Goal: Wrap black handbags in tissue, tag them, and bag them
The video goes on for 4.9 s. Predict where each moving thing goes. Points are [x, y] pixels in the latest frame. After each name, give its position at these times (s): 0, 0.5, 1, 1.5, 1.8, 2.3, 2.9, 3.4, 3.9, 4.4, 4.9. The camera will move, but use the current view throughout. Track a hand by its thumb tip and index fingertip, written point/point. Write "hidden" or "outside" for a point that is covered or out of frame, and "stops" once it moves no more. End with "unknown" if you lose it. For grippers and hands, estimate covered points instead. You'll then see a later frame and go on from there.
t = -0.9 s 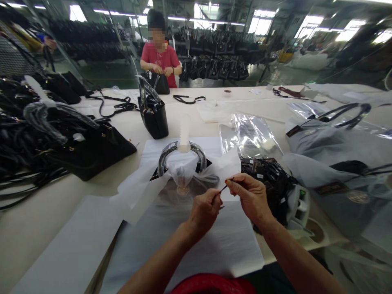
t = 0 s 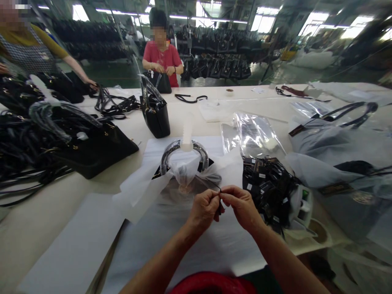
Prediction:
black handbag with plastic-covered handles: [184, 182] [184, 182] [184, 182] [184, 182] [184, 182] [184, 182] [192, 178] [184, 177] [180, 177] [172, 175] [169, 175]
white tissue wrapping sheet: [184, 175] [184, 175] [184, 175] [184, 175] [184, 175] [184, 175] [190, 171] [183, 171] [179, 171] [172, 170] [168, 170]
black hang tag with cord: [219, 203] [216, 205] [215, 207] [212, 206] [211, 201] [199, 202] [180, 194] [177, 202] [176, 203] [173, 195] [173, 206]
left hand: [221, 197]/[223, 203] [217, 196]/[219, 200] [217, 200]/[218, 206] [212, 199]/[213, 202] [207, 195]/[210, 198] [196, 209]/[200, 207] [177, 199]/[182, 190] [163, 174]/[167, 168] [166, 176]/[171, 178] [158, 180]/[160, 179] [158, 191]/[160, 194]
right hand: [221, 195]/[221, 195] [219, 197]/[221, 198] [217, 198]/[220, 201] [214, 200]/[217, 200] [222, 197]/[221, 194] [202, 189]/[206, 192] [173, 173]/[176, 175] [169, 175]/[167, 177] [169, 176]/[166, 176] [169, 181]/[173, 181] [168, 185]/[170, 185]

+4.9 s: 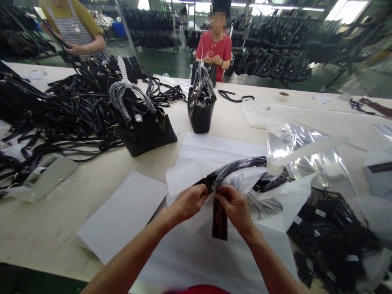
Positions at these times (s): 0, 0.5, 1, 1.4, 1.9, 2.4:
black hang tag with cord: [220, 220] [218, 219] [224, 214] [219, 202] [219, 197] [219, 191]
left hand: [204, 196]/[206, 199] [203, 210]/[203, 213] [209, 226]/[206, 224] [209, 234]/[210, 225] [216, 231]/[219, 215] [213, 213]/[215, 206]
right hand: [217, 193]/[217, 192] [215, 214]/[217, 203] [225, 224]/[219, 215] [215, 211]/[217, 206] [218, 207]/[209, 205] [212, 211]/[218, 202]

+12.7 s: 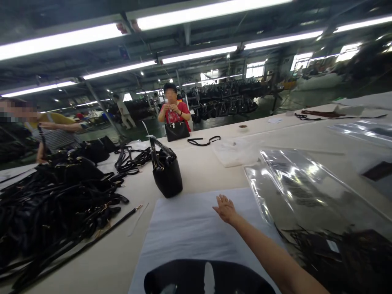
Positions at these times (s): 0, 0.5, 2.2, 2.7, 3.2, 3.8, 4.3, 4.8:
black handbag with gold emblem: [208, 279] [208, 279] outside outside outside outside outside outside
white tissue wrapping sheet: [205, 229] [203, 231] outside outside outside outside outside outside
right hand: [214, 207]/[215, 198] [213, 210]/[211, 209] [208, 287]/[212, 287] outside unknown

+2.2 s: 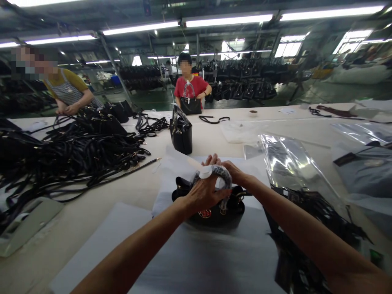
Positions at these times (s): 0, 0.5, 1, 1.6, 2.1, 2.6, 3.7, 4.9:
black handbag with gold emblem: [208, 207] [211, 215] [206, 215] [209, 216] [210, 217] [211, 218] [204, 205] [204, 205]
white tissue wrapping sheet: [205, 184] [207, 191] [209, 249] [206, 252] [206, 254] [207, 253] [206, 221] [207, 206]
left hand: [230, 191]/[226, 163] [212, 196]/[212, 187] [211, 213]/[207, 216] [210, 211]/[208, 212] [210, 210]/[209, 209] [210, 211]/[210, 209] [204, 192]/[208, 182] [204, 213]/[214, 210]
right hand: [214, 175]/[215, 177] [211, 187]/[211, 188] outside/[230, 293] outside/[221, 275] [217, 273]/[213, 256] outside [212, 200]/[205, 196] [209, 223]/[203, 218]

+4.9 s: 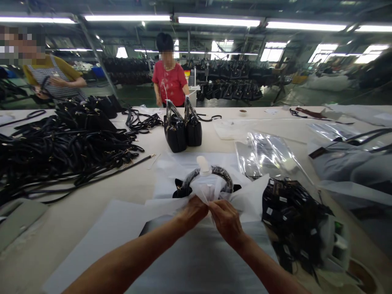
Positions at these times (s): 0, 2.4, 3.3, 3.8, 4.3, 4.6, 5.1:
left hand: [205, 202]/[214, 199] [203, 215]/[213, 207] [203, 218]/[208, 210] [204, 214]/[212, 202] [205, 214]/[214, 204] [202, 216]/[213, 208] [206, 223]/[218, 214]

